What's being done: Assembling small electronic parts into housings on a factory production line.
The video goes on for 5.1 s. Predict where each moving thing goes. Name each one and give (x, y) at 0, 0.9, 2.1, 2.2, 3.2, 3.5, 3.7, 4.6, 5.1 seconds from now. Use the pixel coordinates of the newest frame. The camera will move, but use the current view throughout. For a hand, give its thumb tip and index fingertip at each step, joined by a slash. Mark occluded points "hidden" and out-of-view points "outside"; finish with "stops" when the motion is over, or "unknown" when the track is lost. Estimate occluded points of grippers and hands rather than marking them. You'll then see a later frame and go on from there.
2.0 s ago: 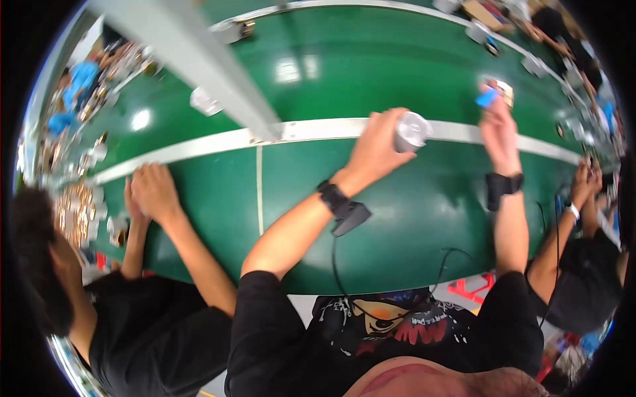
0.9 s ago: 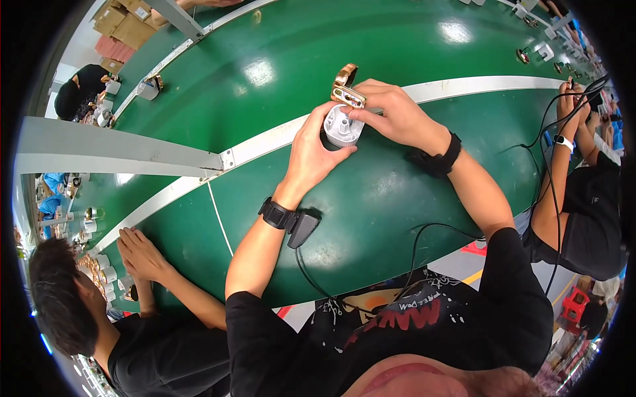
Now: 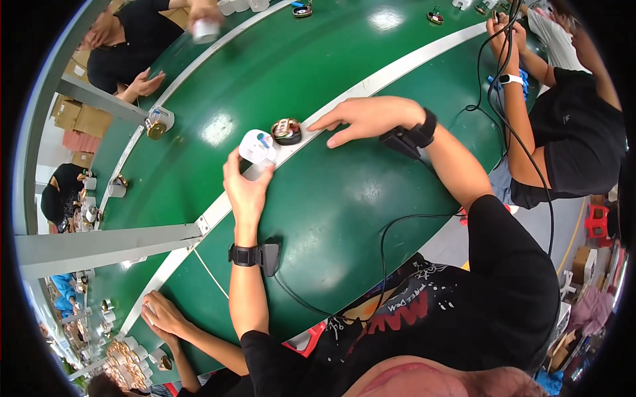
white plastic housing: (257, 150) (176, 187) stops
gold cap assembly with blue battery: (286, 131) (196, 161) (196, 161) (196, 161) (196, 161) (196, 161) (196, 161) hidden hidden
left hand: (270, 168)/(246, 149) (202, 184)/(166, 191) (275, 161)/(272, 169) (274, 160)/(271, 170) (272, 163)/(269, 175) (273, 164)/(268, 175) (273, 164)/(266, 172) stops
right hand: (330, 146)/(308, 130) (424, 52)/(424, 51) (399, 58)/(399, 56) stops

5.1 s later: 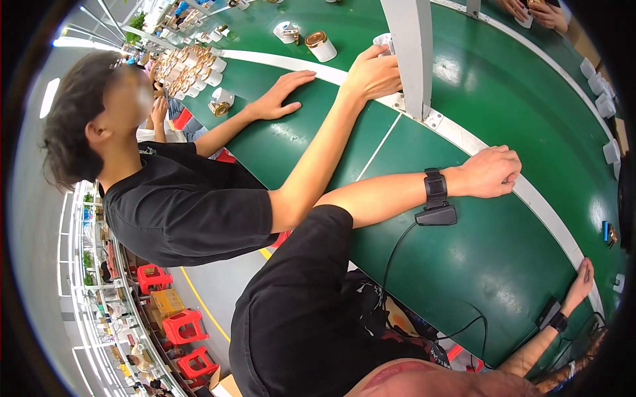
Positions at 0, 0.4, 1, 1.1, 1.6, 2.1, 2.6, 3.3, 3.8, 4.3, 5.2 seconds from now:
white plastic housing: hidden hidden hidden hidden hidden hidden hidden (608, 210) (551, 191) (554, 178) (542, 202)
gold cap assembly with blue battery: (609, 233) (609, 233) (609, 233) (609, 233) (606, 223) (605, 222) hidden hidden (581, 215) (594, 218) (591, 220)
left hand: (508, 184)/(505, 181) (507, 182)/(504, 178) (506, 180)/(501, 173) (504, 179)/(499, 173) (501, 177)/(497, 171) (505, 179)/(499, 173) (502, 177)/(496, 172) (508, 181)/(513, 163) (519, 196)/(529, 152) (524, 161)/(528, 150) (519, 202)/(537, 181)
right hand: (586, 263)/(586, 259) (585, 262)/(585, 258) (580, 259)/(581, 257) (580, 258)/(582, 256) (595, 214)/(595, 225) (604, 218)/(601, 219) unknown

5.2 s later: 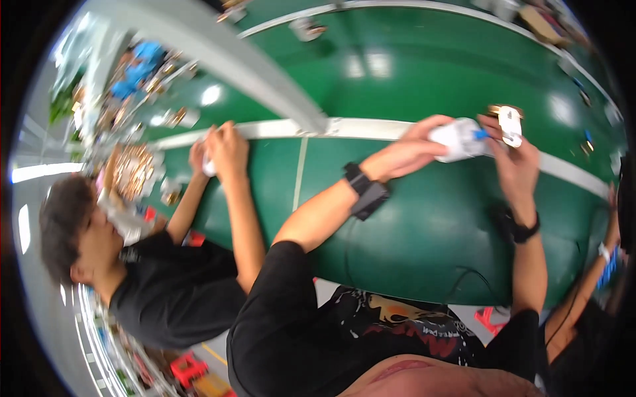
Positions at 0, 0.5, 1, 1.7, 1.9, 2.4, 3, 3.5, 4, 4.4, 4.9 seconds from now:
white plastic housing: (457, 140) (453, 150) (451, 152) (447, 149) (438, 152) (437, 152) (436, 153) (423, 101) (390, 76) (380, 77) (349, 77)
gold cap assembly with blue battery: (508, 123) (483, 124) (479, 127) (476, 131) (462, 133) (424, 120) (424, 123) (405, 86) (375, 63) (366, 64) (332, 62)
left hand: (447, 152)/(457, 121) (453, 161)/(465, 130) (455, 163)/(467, 133) (455, 159)/(467, 131) (459, 163)/(470, 129) (459, 175)/(470, 141) (459, 173)/(470, 137) (448, 125)/(435, 89) (416, 93)/(392, 63) (408, 90)/(373, 58) (397, 94)/(355, 60)
right hand: (490, 139)/(487, 119) (489, 143)/(484, 128) (489, 143)/(487, 132) (491, 147)/(488, 139) (482, 156)/(482, 136) (469, 167)/(471, 130) (469, 166)/(475, 135) (490, 153)/(486, 117) (582, 141)/(579, 131) (582, 155)/(580, 150) (578, 156)/(577, 152)

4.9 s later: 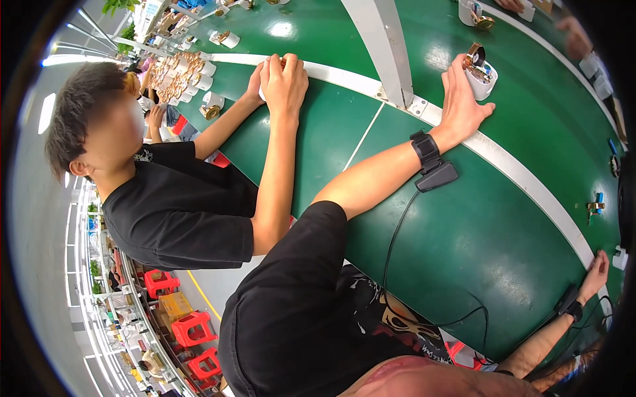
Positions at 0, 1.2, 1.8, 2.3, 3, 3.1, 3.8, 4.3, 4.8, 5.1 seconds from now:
white plastic housing: hidden hidden hidden hidden hidden hidden (550, 187) (536, 172) (534, 184) (531, 190)
gold cap assembly with blue battery: (594, 206) (594, 206) (594, 206) (597, 197) hidden hidden (604, 228) (557, 191) (588, 203) (584, 222)
left hand: (487, 106)/(462, 54) (501, 144)/(500, 137) (496, 131)/(480, 126) unknown
right hand: (601, 255)/(601, 251) (607, 277)/(608, 272) (594, 237)/(595, 234) (582, 184)/(583, 179) unknown

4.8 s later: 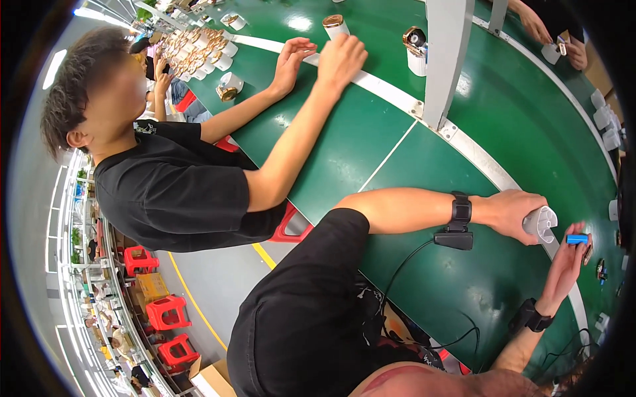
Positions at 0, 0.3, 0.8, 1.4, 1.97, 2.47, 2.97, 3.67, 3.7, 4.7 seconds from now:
white plastic housing: (541, 224) (540, 227) (565, 248) (567, 256) (577, 267) (583, 205) (561, 177) (578, 184) stops
gold cap assembly with blue battery: (582, 246) (578, 261) (596, 282) (594, 279) (588, 271) (588, 197) (567, 165) (581, 172) stops
white plastic housing: hidden hidden hidden hidden hidden hidden hidden (602, 306) (602, 308) (575, 238)
gold cap assembly with blue battery: (601, 271) (601, 271) (601, 271) (601, 271) (601, 271) (601, 271) (599, 254) hidden hidden (595, 262)
left hand: (531, 243)/(540, 215) (527, 248)/(547, 216) (520, 235)/(545, 217) (519, 237)/(547, 222) (526, 237)/(542, 212) (515, 154)/(521, 125) (496, 128)/(492, 99) (499, 127)/(488, 96) (502, 130)/(490, 97) (536, 228)/(554, 193)
right hand: (582, 244)/(585, 227) (569, 245)/(574, 235) (563, 239)/(568, 236) (550, 240)/(558, 234) (519, 243)/(538, 218) (571, 271)/(578, 254) (595, 262)/(597, 256) (600, 296)/(598, 303) (601, 296)/(598, 303) (574, 237)/(571, 222)

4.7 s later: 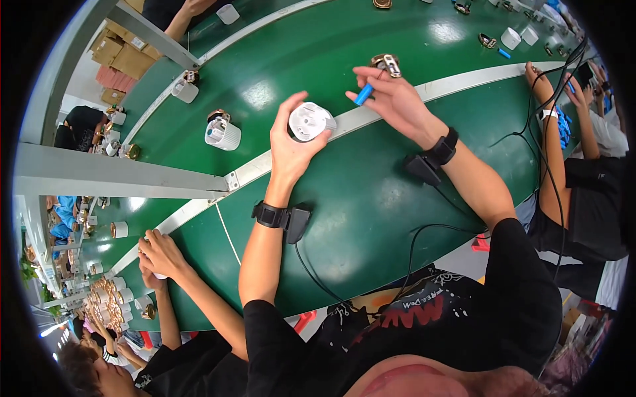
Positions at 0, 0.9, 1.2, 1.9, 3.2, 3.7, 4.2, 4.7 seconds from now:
white plastic housing: (310, 122) (353, 127) (365, 123) (278, 104) (244, 111) (220, 128) stops
gold cap assembly with blue battery: (385, 67) (369, 123) (381, 92) (294, 83) (249, 94) (223, 109) stops
white plastic housing: (511, 39) (511, 39) (511, 39) (511, 39) (496, 24) (376, 42) (298, 109) (340, 123)
gold cap assembly with blue battery: (488, 42) (488, 42) (488, 42) (488, 42) (497, 22) (387, 67) (382, 62) (368, 67)
left hand: (332, 134)/(303, 99) (365, 148)/(351, 109) (359, 145)/(347, 108) (274, 113)/(253, 97) (249, 116)/(224, 115) (349, 111)/(295, 72) (332, 116)/(301, 87) (352, 140)/(339, 98)
right hand: (368, 78)/(352, 77) (361, 116)/(359, 107) (353, 118)/(349, 108) (396, 99)/(378, 83) (488, 25)/(507, 33) (379, 42)/(368, 46) (372, 61)/(365, 60) (349, 91)/(345, 83)

